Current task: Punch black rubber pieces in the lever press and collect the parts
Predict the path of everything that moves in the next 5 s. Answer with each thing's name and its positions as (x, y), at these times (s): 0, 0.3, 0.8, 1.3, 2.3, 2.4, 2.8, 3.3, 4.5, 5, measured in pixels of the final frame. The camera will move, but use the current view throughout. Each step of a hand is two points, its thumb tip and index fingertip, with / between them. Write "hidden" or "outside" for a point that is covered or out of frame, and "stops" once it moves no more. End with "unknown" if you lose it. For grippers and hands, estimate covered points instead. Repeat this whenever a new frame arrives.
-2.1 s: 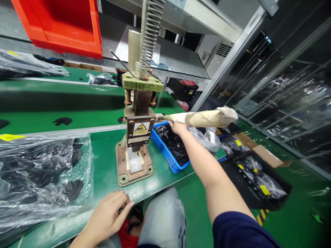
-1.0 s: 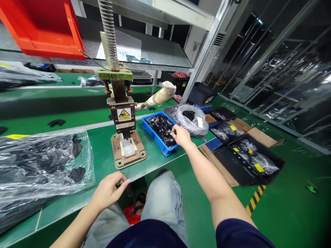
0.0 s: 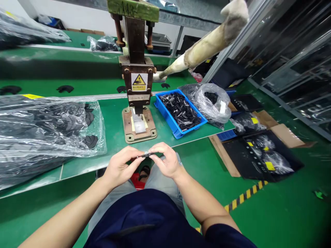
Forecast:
press lever with tape-wrapped handle: (202, 50) (202, 50) (202, 50) (196, 52) (172, 108) stops
small black pin with metal tip: (146, 154) (143, 159) (130, 147) (133, 113) (133, 111) (133, 111) (133, 111) (133, 111) hidden hidden
curved black rubber piece: (90, 141) (90, 141) (90, 141) (90, 141) (90, 141) (91, 140) (93, 141) (97, 141) (128, 115) (132, 113)
left hand: (141, 159)/(145, 156) (142, 158)/(142, 158) (137, 146)/(137, 142) (133, 120)/(135, 120) (93, 131)/(97, 127) (90, 140)/(93, 132) (94, 145)/(95, 139) (97, 145)/(98, 141) (130, 119)/(123, 118) (140, 117)/(132, 117)
right hand: (152, 156)/(151, 152) (149, 161)/(146, 157) (160, 144)/(156, 141) (217, 65)/(208, 41) (173, 128)/(171, 131) (172, 128)/(172, 130) (172, 128)/(171, 130) (171, 128)/(172, 131) stops

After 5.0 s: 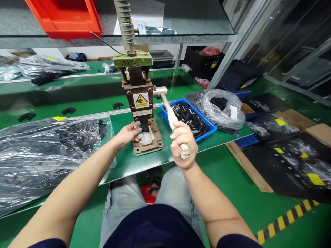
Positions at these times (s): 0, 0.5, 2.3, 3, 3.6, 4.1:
curved black rubber piece: (138, 127) (140, 130) (145, 132) stops
curved black rubber piece: hidden hidden (108, 151) (120, 134) (137, 129) (137, 129)
left hand: (145, 130)/(137, 131) (146, 132)/(140, 131) (108, 148)/(111, 146) (123, 138)/(118, 135) (140, 131)/(135, 132) (142, 131)/(135, 131)

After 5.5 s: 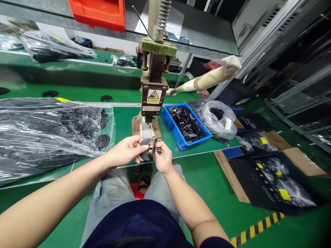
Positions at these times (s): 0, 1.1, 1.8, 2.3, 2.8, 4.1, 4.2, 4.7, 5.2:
curved black rubber piece: (154, 148) (155, 149) (150, 146) (169, 144) hidden (175, 99) stops
curved black rubber piece: (145, 147) (146, 149) (147, 155) (171, 146) hidden (175, 100) stops
small black pin with metal tip: hidden hidden hidden hidden hidden hidden hidden (193, 114) (176, 153)
left hand: (152, 147)/(143, 148) (154, 147)/(144, 148) (152, 149)/(147, 147) (144, 154)/(140, 158) (143, 156)/(139, 160) (144, 157)/(139, 159) (144, 157)/(139, 158) (145, 156)/(140, 158) (146, 158)/(143, 158)
right hand: (150, 149)/(150, 148) (154, 152)/(153, 151) (154, 157)/(151, 154) (170, 137)/(169, 138) (191, 80)/(188, 91) (194, 119)/(194, 117) (192, 118)/(193, 116) (194, 114)/(193, 114) (180, 155)/(174, 150)

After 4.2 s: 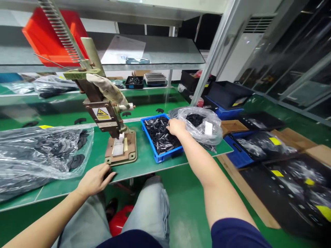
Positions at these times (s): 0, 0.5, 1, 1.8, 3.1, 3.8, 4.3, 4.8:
press lever with tape-wrapped handle: (112, 92) (112, 92) (112, 92) (112, 92) (112, 92) (107, 93) (120, 118) (128, 127)
small black pin with metal tip: hidden (166, 122) (124, 166) (75, 184) (81, 159) (107, 135) (106, 135) (105, 134)
left hand: (114, 172)/(109, 175) (115, 172)/(110, 174) (112, 174)/(110, 173) (92, 191)/(96, 185) (101, 161)/(105, 159) (115, 142)/(118, 143) (113, 143)/(116, 142) (92, 147)/(95, 143)
right hand: (167, 127)/(169, 125) (166, 123)/(167, 123) (137, 166)/(134, 162) (102, 188)/(101, 185) (114, 164)/(110, 158) (72, 83)/(97, 74) (105, 131)/(110, 131) (119, 148)/(120, 147)

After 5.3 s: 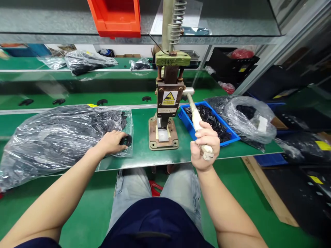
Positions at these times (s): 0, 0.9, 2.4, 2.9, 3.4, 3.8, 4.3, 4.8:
curved black rubber piece: (126, 141) (140, 138) (157, 126) (162, 129) stops
curved black rubber piece: hidden hidden hidden hidden (123, 123) (124, 130) (141, 129) (150, 132)
left hand: (126, 147)/(127, 138) (141, 141)/(137, 141) (164, 129)/(159, 127) (149, 124)/(148, 123) (125, 131)/(121, 122) (123, 135)/(123, 131) (140, 131)/(141, 128) (152, 130)/(147, 132)

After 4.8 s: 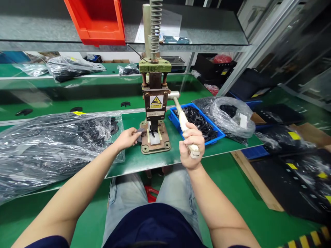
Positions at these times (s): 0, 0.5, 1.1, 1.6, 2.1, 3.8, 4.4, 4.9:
press lever with tape-wrapped handle: (183, 121) (184, 121) (183, 121) (200, 83) stops
small black pin with metal tip: hidden hidden hidden (146, 139) (153, 160) hidden hidden hidden
curved black rubber piece: (153, 132) (153, 132) (153, 132) (150, 138) (157, 157) (177, 134) hidden hidden
curved black rubber piece: (141, 135) (146, 129) (146, 131) (142, 140) (148, 155) (178, 136) hidden hidden
left hand: (143, 133)/(138, 136) (151, 130)/(145, 132) (151, 130)/(145, 132) (147, 136)/(139, 140) (154, 156)/(145, 159) (144, 160)/(142, 164) (145, 162)/(142, 166) (146, 165)/(141, 167)
right hand: (180, 142)/(185, 142) (181, 141)/(185, 143) (180, 141)/(186, 141) (178, 127)/(181, 119) (154, 157)/(154, 156) (183, 130)/(181, 130) unknown

